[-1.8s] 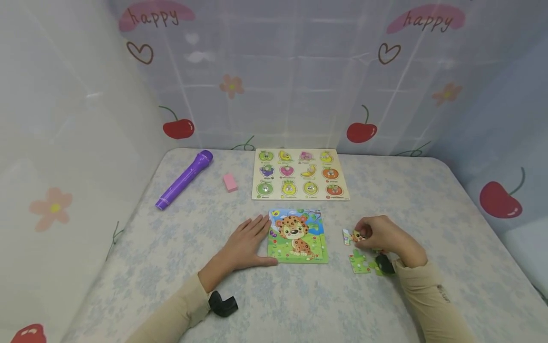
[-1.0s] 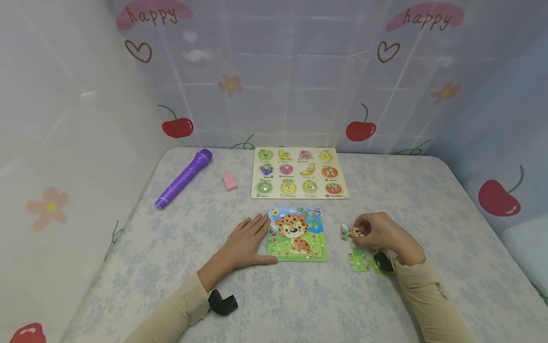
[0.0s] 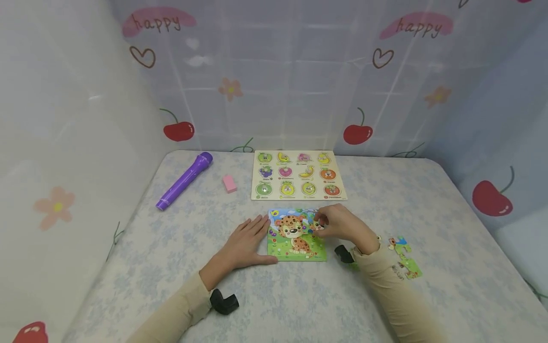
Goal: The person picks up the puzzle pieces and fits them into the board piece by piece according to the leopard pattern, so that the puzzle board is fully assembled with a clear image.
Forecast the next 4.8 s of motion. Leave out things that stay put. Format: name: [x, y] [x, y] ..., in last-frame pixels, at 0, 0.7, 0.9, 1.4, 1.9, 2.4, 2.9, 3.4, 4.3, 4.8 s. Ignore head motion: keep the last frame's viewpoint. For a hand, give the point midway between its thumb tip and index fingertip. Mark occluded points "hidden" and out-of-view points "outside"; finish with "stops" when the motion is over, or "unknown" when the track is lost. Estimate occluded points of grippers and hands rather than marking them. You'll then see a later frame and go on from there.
puzzle piece with leopard cheek: [312, 227] [280, 232] stops
right hand: [317, 230] [287, 235] [285, 235] [285, 235] [286, 232] [287, 233] [287, 233] [291, 234] [341, 234] [367, 238]

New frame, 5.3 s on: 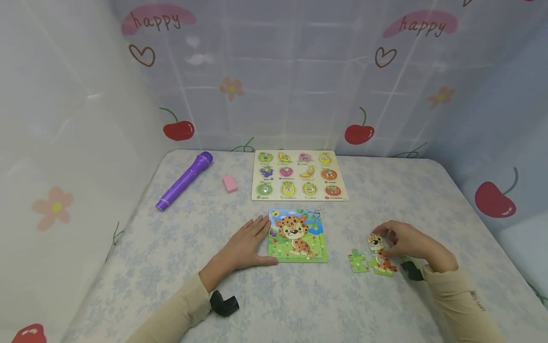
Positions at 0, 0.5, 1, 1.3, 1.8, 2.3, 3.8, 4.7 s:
puzzle piece with leopard nose: [376, 242] [375, 243] [376, 244] [375, 244] [376, 245] [375, 243] [359, 237] [312, 232]
right hand: [378, 246] [378, 247] [379, 247] [380, 248] [379, 249] [380, 248] [366, 239] [318, 233]

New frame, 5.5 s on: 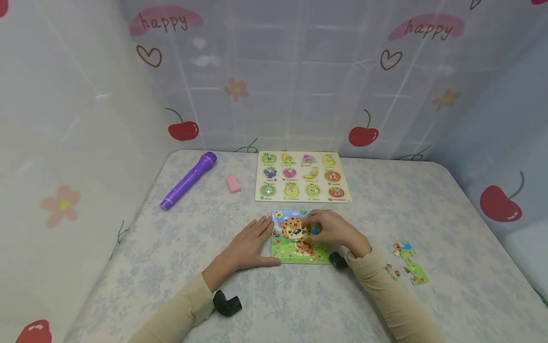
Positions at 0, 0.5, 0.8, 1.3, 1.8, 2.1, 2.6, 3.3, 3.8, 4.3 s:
right hand: [305, 234] [305, 236] [303, 236] [299, 235] [299, 235] [299, 235] [305, 234] [339, 232] [381, 237] [401, 248]

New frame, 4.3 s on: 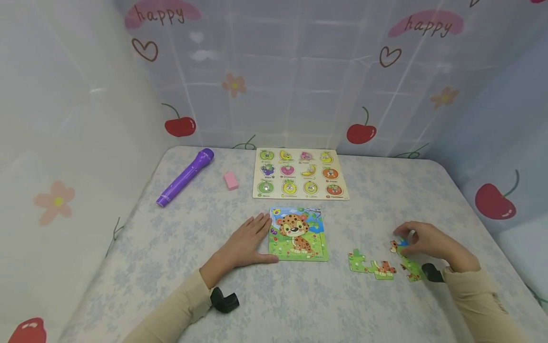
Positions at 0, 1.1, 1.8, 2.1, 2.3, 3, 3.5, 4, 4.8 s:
blue and green puzzle piece: [401, 245] [402, 247] [402, 245] [400, 246] [401, 247] [400, 248] [400, 250] [394, 244] [372, 236]
right hand: [398, 245] [406, 249] [404, 247] [405, 249] [406, 250] [406, 253] [407, 255] [400, 248] [377, 240]

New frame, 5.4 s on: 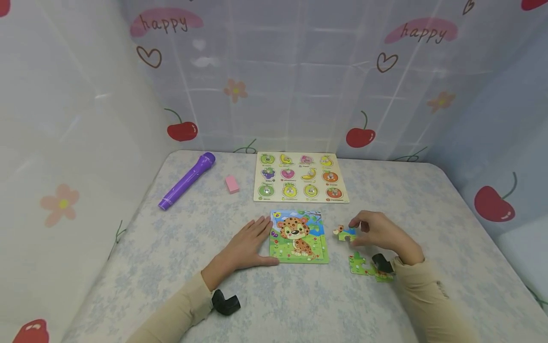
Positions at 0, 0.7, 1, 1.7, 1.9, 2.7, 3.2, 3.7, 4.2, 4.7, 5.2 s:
blue and green puzzle piece: [346, 232] [323, 232] [318, 233] stops
right hand: [352, 236] [329, 235] [323, 236] [317, 237] [317, 237] [318, 236] [317, 235] [322, 231] [324, 232] [337, 236] [353, 249]

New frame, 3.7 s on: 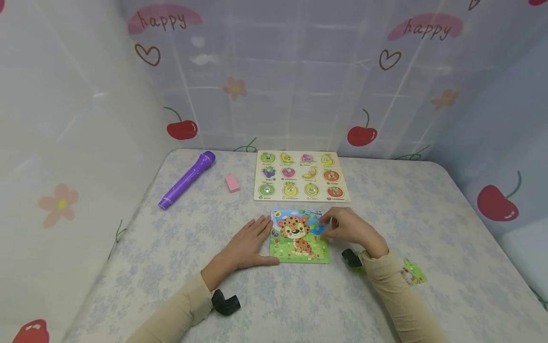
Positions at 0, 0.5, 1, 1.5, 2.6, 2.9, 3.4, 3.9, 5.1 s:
green grass corner puzzle piece: [358, 266] [358, 266] [358, 266] [358, 266] [358, 263] [352, 256] [351, 256] [348, 256] [346, 255]
right hand: [322, 231] [325, 231] [338, 236] [354, 249] [359, 266] [358, 257] [353, 257] [350, 257] [348, 256]

